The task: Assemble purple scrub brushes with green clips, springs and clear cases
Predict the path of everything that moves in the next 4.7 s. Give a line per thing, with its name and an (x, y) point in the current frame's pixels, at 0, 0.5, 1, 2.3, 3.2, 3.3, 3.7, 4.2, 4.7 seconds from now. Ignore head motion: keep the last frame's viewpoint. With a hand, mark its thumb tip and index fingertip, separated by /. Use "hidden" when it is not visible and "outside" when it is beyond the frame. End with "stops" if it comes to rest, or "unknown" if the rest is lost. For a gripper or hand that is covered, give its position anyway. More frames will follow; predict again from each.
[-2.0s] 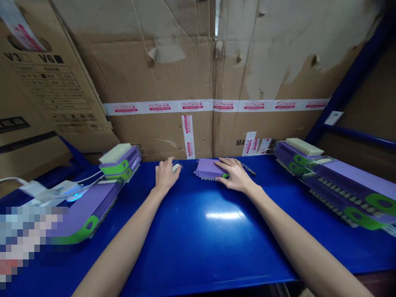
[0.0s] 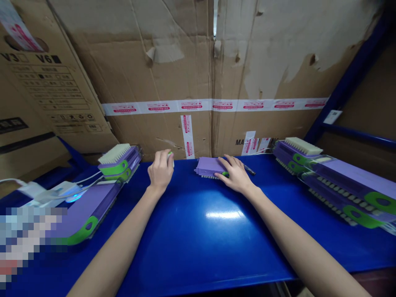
small white and green brush head: (170, 155) (185, 167) (189, 167) stops
left hand: (171, 155)/(170, 151) (188, 165)/(187, 159) (191, 170)/(192, 162) (193, 168)/(187, 162) (194, 168)/(190, 160) (194, 168)/(190, 161) (196, 171)/(193, 162) (190, 162)/(192, 162) (187, 160)/(195, 167)
right hand: (217, 173)/(218, 159) (221, 166)/(226, 155) (221, 171)/(224, 155) (221, 171)/(220, 158) (221, 169)/(221, 158) (221, 169)/(221, 158) (221, 169)/(221, 158) (220, 169)/(220, 157) (221, 167)/(220, 155)

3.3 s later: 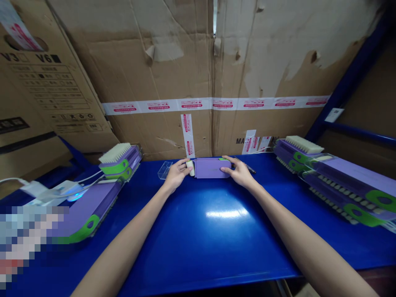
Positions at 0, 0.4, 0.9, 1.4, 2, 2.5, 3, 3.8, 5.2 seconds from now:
purple scrub brush with green clip: (213, 167) (212, 169) (211, 168) (209, 166) (209, 165) (209, 165) (216, 160) (212, 163) (211, 168)
small white and green brush head: (191, 168) (190, 170) (190, 169) (189, 169) (189, 168) (190, 168) (197, 160) (192, 163) (193, 167)
left hand: (194, 167)/(190, 160) (196, 170)/(193, 161) (190, 161)/(192, 161) (187, 159)/(195, 166) (187, 159)/(195, 165) (188, 160)/(195, 165) (173, 151)/(179, 169) unknown

